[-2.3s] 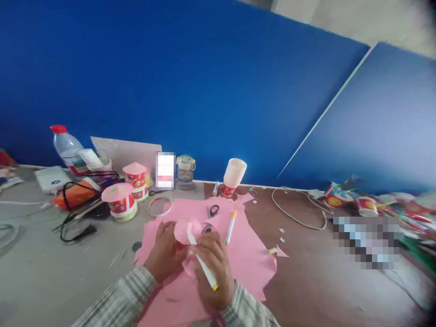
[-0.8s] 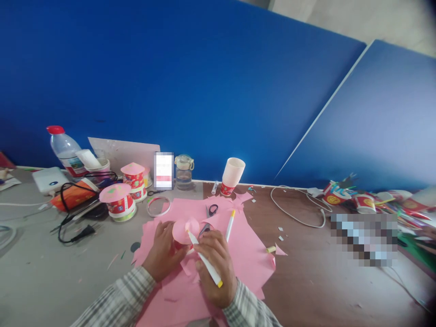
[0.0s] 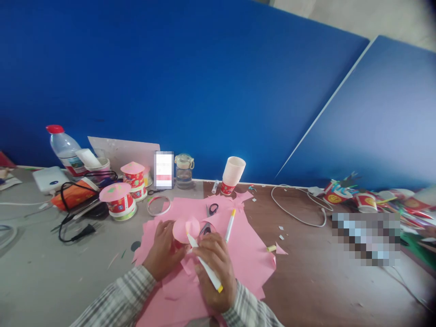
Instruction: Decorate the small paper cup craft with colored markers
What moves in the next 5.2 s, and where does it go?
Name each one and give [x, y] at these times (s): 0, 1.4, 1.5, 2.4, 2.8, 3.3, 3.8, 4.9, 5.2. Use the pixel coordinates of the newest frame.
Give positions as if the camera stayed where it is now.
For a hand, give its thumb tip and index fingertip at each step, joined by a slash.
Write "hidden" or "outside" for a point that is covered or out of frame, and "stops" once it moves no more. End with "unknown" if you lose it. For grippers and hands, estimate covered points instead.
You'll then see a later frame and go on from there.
white marker with yellow end: [206, 263] [202, 276] [197, 274] [201, 272] [204, 274] [215, 271] [212, 265] [208, 267] [203, 277]
right hand: [196, 263]/[191, 253] [195, 275]/[186, 264] [190, 276]/[181, 264] [194, 273]/[185, 262] [198, 273]/[190, 264] [205, 268]/[200, 259] [203, 264]/[198, 254] [198, 263]/[193, 254] [193, 274]/[187, 265]

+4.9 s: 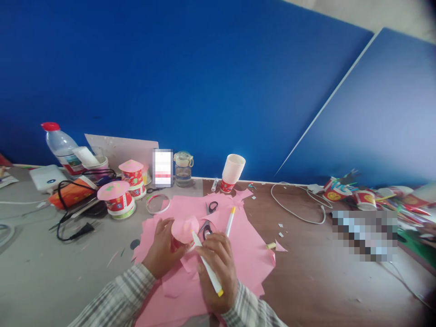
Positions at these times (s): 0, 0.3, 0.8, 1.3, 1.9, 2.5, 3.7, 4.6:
white marker with yellow end: [208, 264] [203, 274] [206, 268] [198, 280] [199, 280] [198, 277] [209, 265] [211, 264]
right hand: [198, 260]/[192, 252] [193, 272]/[187, 263] [199, 264]/[193, 256] [189, 275]/[183, 269] [189, 276]/[184, 268] [191, 274]/[185, 266] [201, 262]/[196, 251] [202, 263]/[199, 248]

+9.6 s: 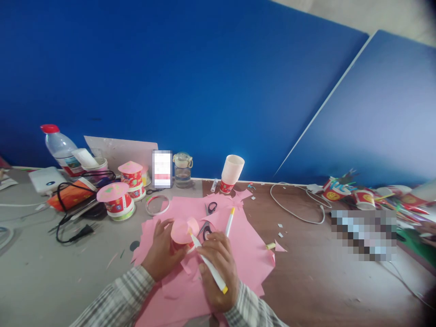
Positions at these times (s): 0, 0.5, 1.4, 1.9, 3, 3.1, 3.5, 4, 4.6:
white marker with yellow end: [209, 263] [210, 266] [212, 268] [210, 269] [213, 268] [211, 272] [208, 269] [209, 270] [224, 247]
right hand: [201, 263]/[195, 253] [201, 265]/[196, 255] [203, 265]/[198, 258] [200, 268]/[195, 259] [203, 265]/[198, 257] [202, 266]/[198, 261] [198, 263]/[193, 256] [200, 266]/[195, 257] [217, 247]/[212, 232]

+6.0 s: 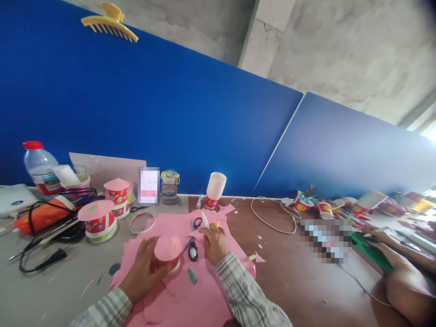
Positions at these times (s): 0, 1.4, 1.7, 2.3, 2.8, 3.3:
white marker with yellow end: [206, 223] [197, 198] [199, 208] [205, 237] [205, 250] [205, 250]
white marker with green end: [217, 225] [217, 225] [217, 225] [217, 225] [217, 225] [207, 243]
right hand: [206, 236]/[198, 230] [193, 197]/[195, 193] unknown

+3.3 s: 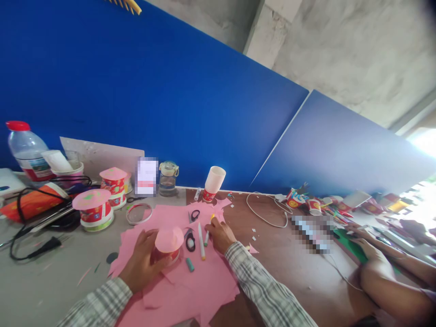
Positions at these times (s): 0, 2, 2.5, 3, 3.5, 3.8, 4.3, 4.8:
small paper cup craft with pink roof: [169, 244] [186, 239] stops
white marker with yellow end: [201, 242] [201, 242] [201, 238] [209, 224] [210, 223] [204, 243] [202, 255] [199, 254]
white marker with green end: [208, 235] [171, 277] [192, 278] [217, 299] [211, 273] [207, 254] [197, 251] [200, 265]
right hand: [209, 234]/[206, 230] [172, 297]/[151, 306] [199, 239]/[201, 230] [209, 232]/[206, 221] [211, 229]/[205, 223] [213, 248]/[205, 240] [213, 254]/[204, 251] [207, 254]/[199, 251]

